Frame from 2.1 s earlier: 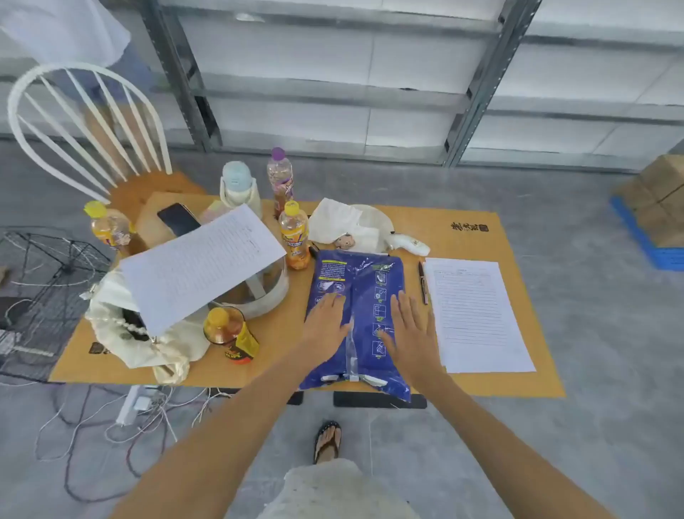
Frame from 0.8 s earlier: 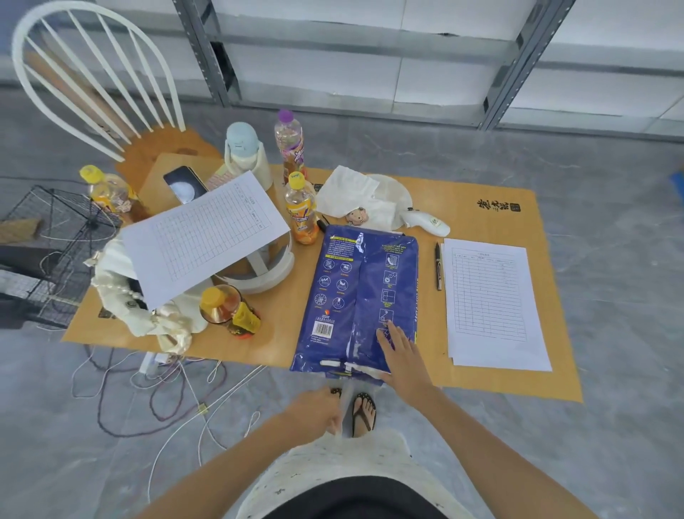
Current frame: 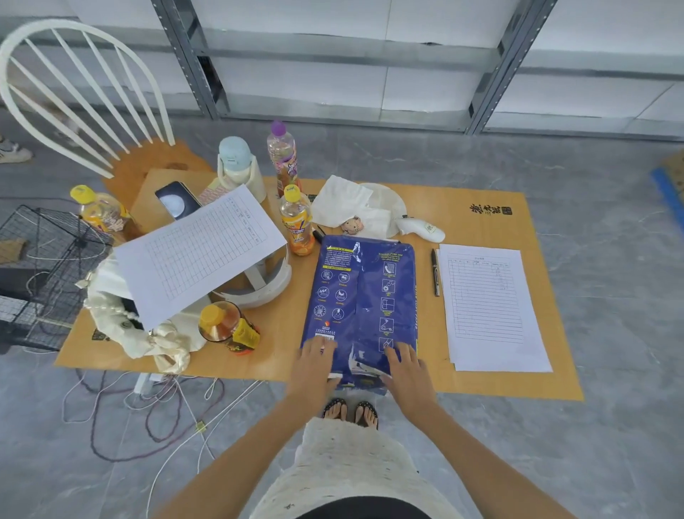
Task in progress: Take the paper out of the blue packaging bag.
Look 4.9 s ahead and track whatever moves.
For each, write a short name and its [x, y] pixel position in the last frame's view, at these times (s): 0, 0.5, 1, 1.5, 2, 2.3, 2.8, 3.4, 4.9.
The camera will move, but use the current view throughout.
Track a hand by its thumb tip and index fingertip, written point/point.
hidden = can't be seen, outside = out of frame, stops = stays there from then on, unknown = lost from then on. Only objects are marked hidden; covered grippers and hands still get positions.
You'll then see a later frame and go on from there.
blue paper packaging bag: [361, 312] [367, 313] [366, 312] [363, 309] [362, 306] [361, 308] [361, 308] [361, 309] [362, 327]
stack of blank white paper: hidden [362, 339] [362, 339] [362, 339] [357, 333] [357, 334] [355, 335] [356, 334] [363, 302]
left hand: [338, 374]/[337, 344] [319, 341]/[319, 346] [294, 347]/[274, 329] [317, 349]/[315, 329] [317, 370]/[324, 346] [316, 379]/[323, 355] [300, 378]/[315, 371] [315, 392]/[320, 365] [347, 258]/[345, 264]
right hand: [382, 371]/[386, 347] [428, 350]/[429, 355] [431, 348]/[444, 346] [381, 367]/[379, 350] [391, 367]/[384, 346] [392, 366]/[383, 349] [376, 371]/[377, 342] [380, 364]/[378, 338] [396, 272]/[387, 262]

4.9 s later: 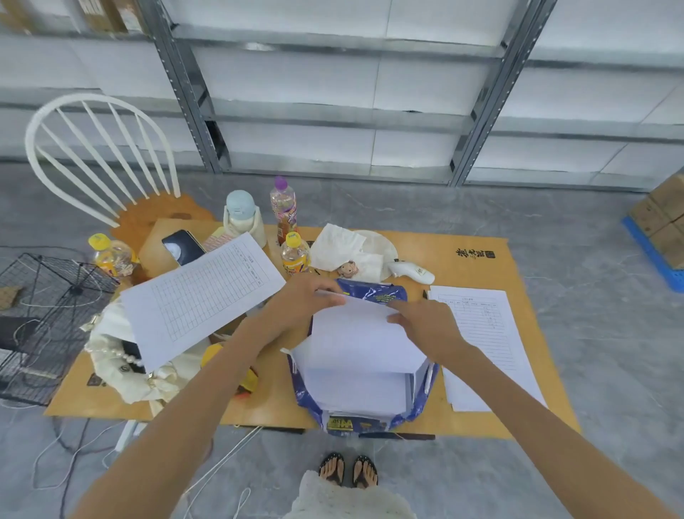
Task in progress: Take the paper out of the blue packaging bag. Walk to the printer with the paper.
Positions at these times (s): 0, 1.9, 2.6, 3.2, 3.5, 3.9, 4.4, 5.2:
stack of blank white paper: [361, 337] [384, 307] [386, 311] [365, 279] [241, 297] outside hidden hidden
left hand: [345, 297]/[344, 303] [335, 297]/[332, 294] [338, 312]/[327, 304] [309, 294]/[304, 292] [162, 354]/[148, 348] unknown
right hand: [390, 310]/[382, 301] [455, 286]/[449, 287] [429, 320]/[431, 310] [414, 269]/[416, 258] [294, 230]/[300, 245] outside outside unknown

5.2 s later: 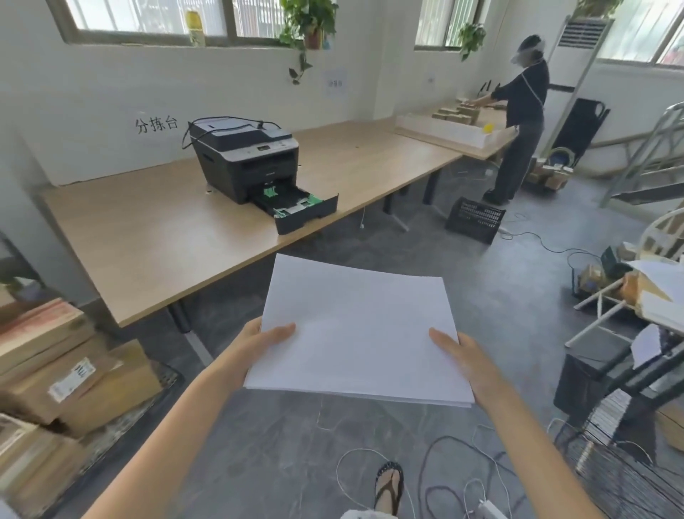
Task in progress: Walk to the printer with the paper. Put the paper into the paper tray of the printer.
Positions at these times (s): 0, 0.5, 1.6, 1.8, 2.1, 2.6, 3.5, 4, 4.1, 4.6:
stack of blank white paper: [359, 334] [290, 286] [190, 210] [202, 198] [211, 178] [186, 163] [173, 168] stops
left hand: [296, 323]/[296, 319] [232, 295]/[233, 291] [153, 225]/[150, 225] [176, 211]/[174, 211] [166, 182]/[176, 182] [164, 161]/[168, 169] [164, 185]/[165, 186] [146, 161]/[156, 168] [144, 162]/[157, 169] [152, 180]/[153, 179]
right hand: [429, 330]/[418, 332] [365, 281]/[355, 278] [246, 204]/[240, 200] [230, 205]/[229, 197] [238, 187]/[235, 177] [211, 163]/[204, 155] [181, 153]/[180, 155] [189, 152]/[197, 163] [189, 154]/[199, 161] [190, 154]/[192, 160]

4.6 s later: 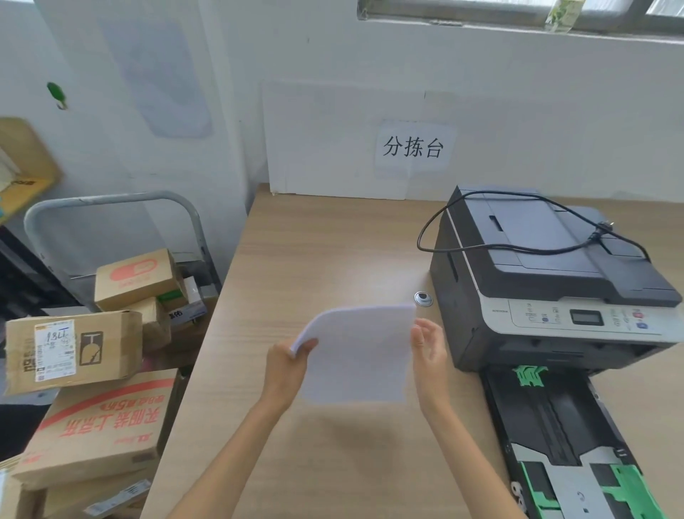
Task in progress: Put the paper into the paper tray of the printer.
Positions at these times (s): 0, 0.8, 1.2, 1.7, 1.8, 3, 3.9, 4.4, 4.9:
stack of blank white paper: [358, 353] [336, 325] [338, 336] [354, 344] [350, 358] hidden outside outside outside
left hand: [313, 342]/[308, 359] [297, 325]/[301, 314] [311, 369]/[310, 361] [310, 369]/[311, 376] [314, 358]/[316, 361] [652, 500]/[643, 481] [576, 455]/[558, 447] [552, 456]/[537, 433] [536, 459]/[526, 436]
right hand: [411, 327]/[409, 327] [421, 336]/[416, 333] [404, 363]/[401, 359] [410, 372]/[407, 372] [418, 370]/[416, 368] outside outside/[665, 489] [638, 466]/[620, 457] [621, 466]/[603, 456]

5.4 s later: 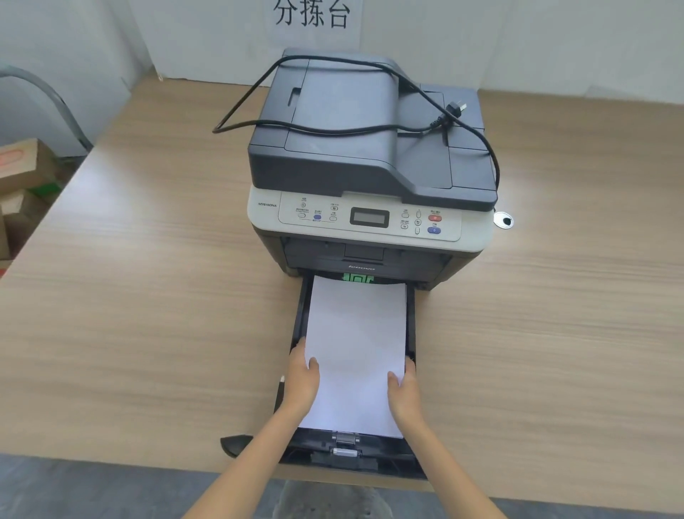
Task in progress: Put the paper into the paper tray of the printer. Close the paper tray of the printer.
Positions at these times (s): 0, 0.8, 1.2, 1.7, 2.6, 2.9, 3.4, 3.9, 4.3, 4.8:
stack of blank white paper: [355, 356] [350, 378] [332, 417] stops
black printer paper tray: [352, 380] [352, 380] [350, 378] [351, 376] [355, 355] [355, 355] [357, 346] [358, 331] [358, 316] [360, 298]
left hand: [310, 359]/[305, 336] [320, 376]/[319, 349] [298, 357]/[303, 330] [286, 402]/[283, 389] [278, 374]/[287, 355] [268, 380]/[260, 382] [253, 373]/[254, 372] [264, 342]/[259, 347] [266, 311]/[264, 319] [282, 302]/[280, 291]
right hand: [393, 373]/[405, 357] [390, 393]/[393, 372] [424, 384]/[417, 368] [408, 422]/[411, 402] [434, 391]/[423, 370] [443, 414]/[442, 429] [443, 400]/[438, 409] [442, 366]/[441, 375] [440, 335]/[442, 344] [436, 309]/[440, 312]

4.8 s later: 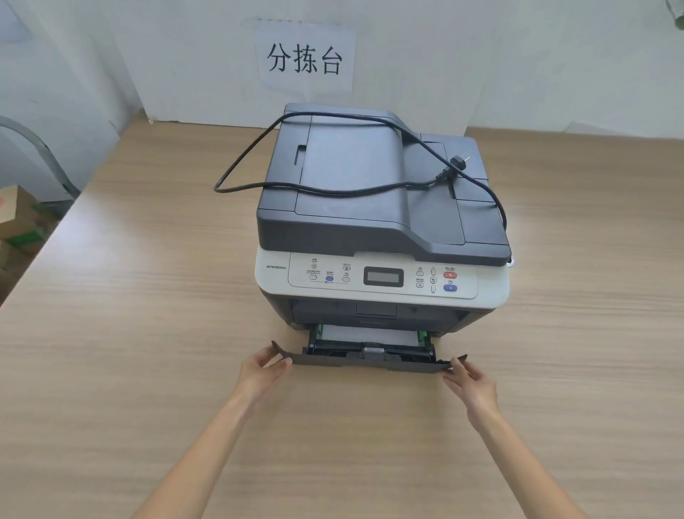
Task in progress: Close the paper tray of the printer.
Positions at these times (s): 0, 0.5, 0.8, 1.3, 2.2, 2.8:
black printer paper tray: [371, 351] [372, 344] [372, 343] [372, 341] [372, 332] [371, 336]
left hand: [290, 362]/[288, 351] [290, 351]/[283, 331] [296, 351]/[285, 310] [297, 349]/[292, 319] [301, 331]/[294, 325] [311, 337]/[301, 323]
right hand: [452, 362]/[455, 363] [442, 353]/[458, 336] [445, 354]/[456, 316] [445, 352]/[449, 323] [441, 335]/[449, 333] [441, 338]/[452, 331]

